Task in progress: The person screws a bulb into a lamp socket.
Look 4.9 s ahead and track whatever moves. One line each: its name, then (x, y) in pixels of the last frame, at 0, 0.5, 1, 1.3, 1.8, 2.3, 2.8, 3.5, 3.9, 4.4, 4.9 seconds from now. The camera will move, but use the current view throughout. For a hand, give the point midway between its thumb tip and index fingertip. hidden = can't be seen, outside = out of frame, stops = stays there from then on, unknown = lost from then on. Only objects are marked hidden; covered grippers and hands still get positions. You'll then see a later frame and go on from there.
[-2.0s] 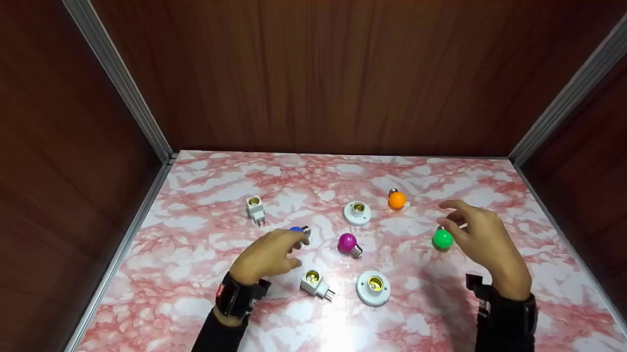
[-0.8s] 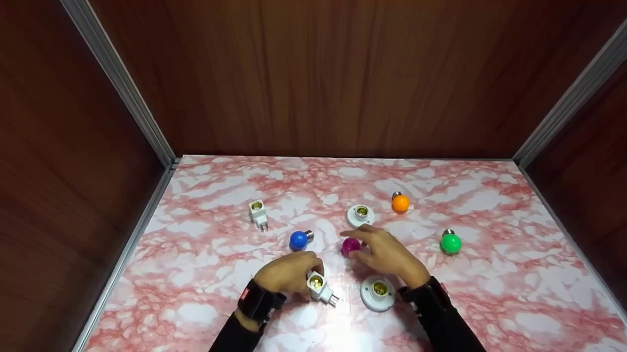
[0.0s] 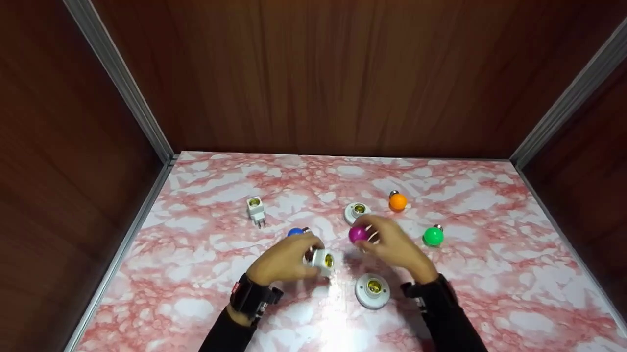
magenta light bulb: (360, 235) (395, 216) (373, 234) (368, 239) stops
white plug-in lamp socket with red switch: (322, 260) (319, 231) (328, 234) (333, 239) (335, 239) stops
left hand: (329, 258) (324, 226) (330, 226) (336, 230) stops
right hand: (359, 232) (399, 213) (379, 236) (375, 241) (374, 240) (372, 234) (373, 225) (367, 236) (367, 233) (368, 230) (371, 240)

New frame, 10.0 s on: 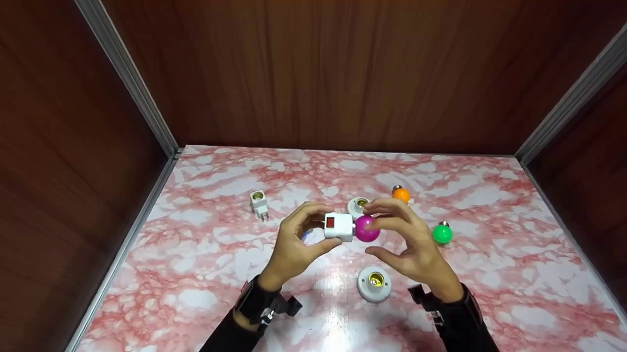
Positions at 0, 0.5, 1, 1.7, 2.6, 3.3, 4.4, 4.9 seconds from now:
magenta light bulb: (366, 229) (368, 231) (368, 232) (369, 229) (368, 235) (349, 242) (345, 265) (347, 265)
white plug-in lamp socket with red switch: (339, 227) (340, 227) (340, 228) (341, 227) (344, 242) (344, 259) (342, 275) (345, 277)
left hand: (342, 222) (343, 222) (343, 223) (344, 224) (345, 236) (353, 255) (352, 272) (353, 271)
right hand: (369, 235) (371, 235) (371, 236) (372, 233) (381, 229) (438, 205) (439, 223) (441, 225)

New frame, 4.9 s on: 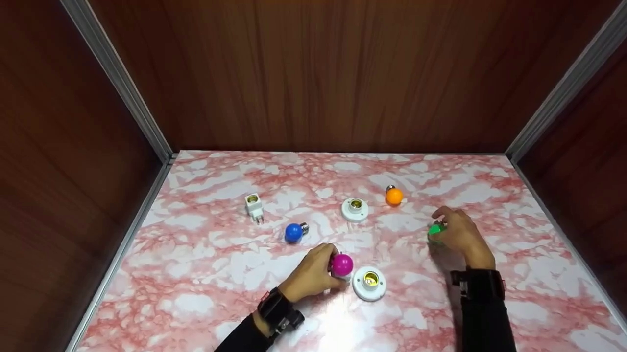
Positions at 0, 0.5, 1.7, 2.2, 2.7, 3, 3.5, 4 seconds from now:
green light bulb: (435, 231) (435, 231) (434, 229) (435, 229) (435, 227) (431, 216) (429, 212) (428, 207)
round white lamp socket: (369, 283) (369, 283) (369, 283) (369, 283) (372, 284) (372, 283) (375, 283) (384, 273)
left hand: (348, 271) (350, 271) (346, 271) (361, 265) (376, 273) (376, 278) (376, 282) (386, 274)
right hand: (434, 223) (435, 223) (433, 221) (432, 221) (433, 220) (430, 210) (427, 206) (429, 200)

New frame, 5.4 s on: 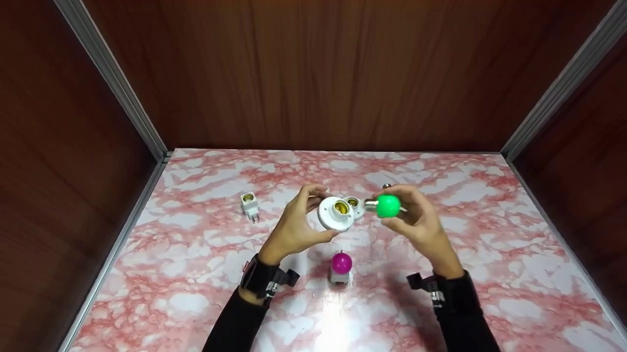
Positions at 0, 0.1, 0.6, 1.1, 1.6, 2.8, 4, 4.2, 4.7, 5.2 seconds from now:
green light bulb: (387, 205) (380, 209) (372, 212) stops
right hand: (389, 204) (382, 206) (373, 211) (372, 215) (369, 218) (372, 210) (371, 209) (372, 206) (372, 214) (371, 212)

